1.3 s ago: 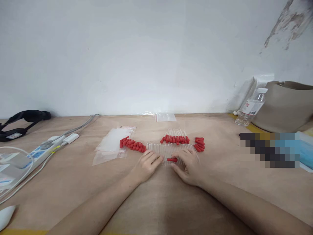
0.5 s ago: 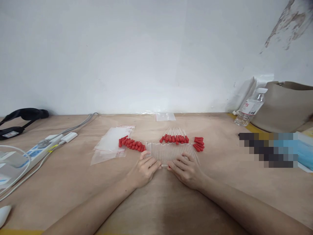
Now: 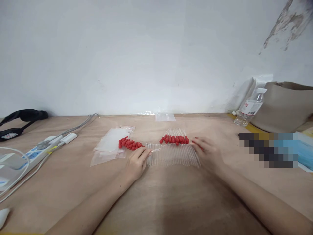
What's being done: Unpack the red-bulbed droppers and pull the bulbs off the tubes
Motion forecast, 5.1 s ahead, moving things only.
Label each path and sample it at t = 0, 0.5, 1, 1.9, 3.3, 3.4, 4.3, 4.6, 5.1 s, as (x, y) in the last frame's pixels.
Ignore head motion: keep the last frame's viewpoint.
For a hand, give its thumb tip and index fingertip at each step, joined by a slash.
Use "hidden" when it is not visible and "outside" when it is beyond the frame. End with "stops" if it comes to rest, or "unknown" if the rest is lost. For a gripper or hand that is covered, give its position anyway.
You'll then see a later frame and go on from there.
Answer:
red rubber bulb: (191, 142) (202, 136) (201, 139) (201, 139) (201, 139) (201, 139) hidden hidden hidden
red rubber bulb: (187, 140) (187, 140) (187, 140) (187, 139) (173, 169) (174, 170) (198, 139) (198, 139) hidden
clear dropper tube: hidden hidden hidden (184, 132) (166, 168) (165, 168) (150, 161) hidden hidden
left hand: (147, 155)/(153, 150) (152, 155)/(157, 151) (158, 168)/(161, 156) (155, 165)/(159, 156) (162, 169)/(162, 168) (158, 166)/(158, 166) (157, 160)/(160, 156) (158, 166)/(159, 154) (154, 168)/(159, 154)
right hand: (192, 145)/(189, 141) (202, 138)/(204, 136) (203, 136)/(203, 138) (187, 136)/(189, 139) (173, 169)/(173, 169) (176, 168)/(175, 167) (199, 141)/(201, 140) (198, 144)/(200, 145) (191, 135)/(194, 139)

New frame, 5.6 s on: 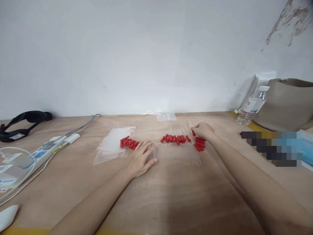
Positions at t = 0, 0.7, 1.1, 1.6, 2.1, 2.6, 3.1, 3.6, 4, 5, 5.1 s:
red rubber bulb: (194, 133) (172, 168) (176, 165) (182, 162) (203, 134) (202, 137) (201, 139) hidden hidden hidden hidden
clear dropper tube: (191, 125) (168, 167) (168, 170) (159, 159) (154, 148) hidden hidden hidden hidden hidden hidden
red rubber bulb: (188, 138) (188, 138) (188, 138) (188, 138) (188, 138) (188, 138) (188, 138) (189, 139) (185, 132) (188, 143) (189, 144)
clear dropper tube: hidden hidden hidden hidden hidden hidden hidden (185, 131) (180, 127) (171, 170) (170, 170)
left hand: (155, 159)/(157, 146) (164, 169)/(169, 167) (165, 170)/(165, 168) (156, 163)/(157, 162) (153, 152)/(159, 148) (163, 161)/(165, 154) (162, 163)/(164, 155) (161, 163)/(163, 157) (160, 161)/(163, 151) (168, 170)/(167, 170) (167, 170)/(166, 170)
right hand: (193, 130)/(194, 135) (173, 169)/(171, 170) (174, 170)/(174, 170) (183, 164)/(179, 162) (201, 134)/(203, 134) (202, 139)/(203, 137) (200, 131)/(201, 134) (188, 136)/(190, 138) (185, 132)/(183, 132) (177, 170)/(176, 170) (177, 170)/(177, 169)

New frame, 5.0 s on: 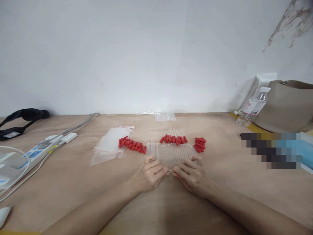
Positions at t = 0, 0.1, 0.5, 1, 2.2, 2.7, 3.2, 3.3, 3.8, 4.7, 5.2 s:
red rubber bulb: (188, 144) (189, 145) (190, 151) (207, 131) (201, 139) hidden hidden hidden hidden hidden hidden
clear dropper tube: (170, 172) (170, 171) (157, 151) (153, 149) hidden hidden hidden hidden hidden hidden hidden
red rubber bulb: (186, 139) (186, 139) (186, 139) (186, 139) (186, 139) (186, 139) (188, 134) (186, 131) (176, 161) hidden hidden
clear dropper tube: hidden hidden hidden hidden hidden (182, 132) (184, 125) (180, 121) (171, 161) (170, 165) (170, 165)
left hand: (167, 172)/(166, 171) (166, 172)/(165, 172) (152, 154)/(155, 152) (153, 151)/(159, 147) (163, 166)/(166, 152) (161, 164)/(163, 157) (160, 163)/(163, 154) (160, 162)/(162, 153) (165, 163)/(170, 161) (166, 164)/(166, 164) (166, 165)/(166, 166)
right hand: (176, 172)/(175, 171) (177, 171)/(176, 170) (192, 153)/(189, 149) (207, 134)/(208, 130) (202, 136)/(202, 138) (185, 137)/(188, 137) (184, 130)/(186, 133) (185, 128)/(185, 132) (179, 163)/(176, 163) (175, 165)/(174, 164) (178, 166)/(175, 163)

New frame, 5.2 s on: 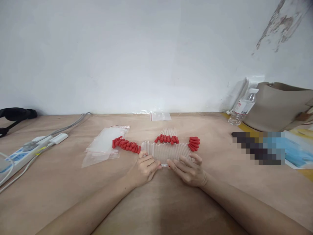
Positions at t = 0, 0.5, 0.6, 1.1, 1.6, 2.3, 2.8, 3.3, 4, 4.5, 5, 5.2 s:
red rubber bulb: hidden (185, 144) (191, 135) (200, 130) (195, 137) hidden hidden hidden hidden hidden hidden hidden
clear dropper tube: (164, 165) (149, 143) (149, 142) (151, 153) hidden hidden hidden hidden hidden hidden hidden hidden
red rubber bulb: (177, 140) (177, 140) (177, 140) (177, 140) (177, 140) (177, 140) (176, 140) (176, 133) hidden hidden (171, 166) (184, 149)
clear dropper tube: hidden hidden hidden hidden hidden hidden (172, 133) (169, 127) (165, 163) (165, 166) (164, 165) (153, 150)
left hand: (160, 165)/(160, 166) (145, 149)/(149, 147) (143, 148)/(148, 142) (152, 156)/(154, 153) (154, 160)/(155, 154) (153, 159)/(156, 153) (153, 159)/(156, 153) (152, 157)/(155, 146) (162, 164)/(163, 162) (161, 165)/(161, 167) (157, 163)/(158, 164) (148, 152)/(152, 151)
right hand: (172, 165)/(169, 163) (187, 147)/(182, 143) (193, 137)/(189, 133) (201, 132)/(203, 130) (197, 133)/(197, 135) (181, 132)/(184, 137) (178, 137)/(177, 138) (176, 132)/(177, 135) (169, 164)/(169, 166) (170, 166)/(170, 166) (176, 166)/(172, 164) (184, 153)/(181, 151)

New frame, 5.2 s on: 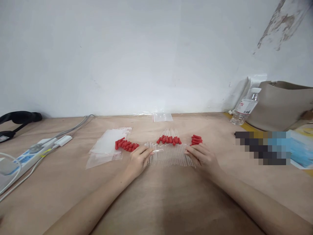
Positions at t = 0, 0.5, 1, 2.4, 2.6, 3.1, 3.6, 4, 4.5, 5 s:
red rubber bulb: (187, 150) (206, 129) (198, 137) hidden hidden hidden hidden hidden hidden hidden
red rubber bulb: (179, 140) (179, 140) (179, 140) (181, 141) (179, 156) (181, 155) (182, 154) (183, 154) (205, 133) (199, 135)
clear dropper tube: hidden hidden hidden (172, 138) (169, 155) (168, 162) (168, 164) (162, 153) (159, 148) hidden
left hand: (151, 153)/(155, 152) (158, 156)/(163, 153) (163, 168)/(164, 156) (158, 157)/(163, 147) (161, 159)/(169, 152) (164, 163)/(167, 161) (163, 164)/(163, 164) (157, 155)/(160, 154) (158, 154)/(164, 151) (165, 166)/(167, 156)
right hand: (187, 154)/(184, 152) (206, 131)/(206, 129) (201, 134)/(201, 135) (180, 143)/(178, 143) (180, 157)/(177, 156) (173, 163)/(172, 163) (178, 165)/(173, 163) (188, 154)/(182, 152) (206, 133)/(206, 131) (201, 135)/(201, 136)

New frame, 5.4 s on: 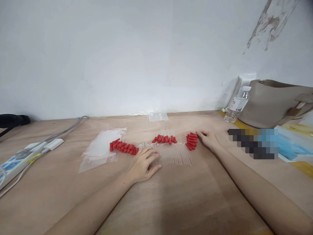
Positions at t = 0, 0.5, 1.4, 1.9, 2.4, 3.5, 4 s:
red rubber bulb: (175, 140) (175, 140) (175, 140) (176, 137) (173, 161) (168, 170) (188, 144)
clear dropper tube: hidden hidden (172, 132) (174, 128) (165, 159) (162, 170) (146, 145)
left hand: (160, 166)/(162, 156) (159, 166)/(161, 155) (158, 164)/(161, 154) (155, 166)/(156, 152) (156, 163)/(162, 157) (158, 170)/(156, 171) (141, 151)/(144, 149)
right hand: (197, 132)/(195, 133) (197, 126)/(196, 129) (176, 140)/(177, 141) (174, 135)/(177, 135) (173, 161)/(172, 161) (174, 168)/(168, 169) (188, 146)/(184, 144)

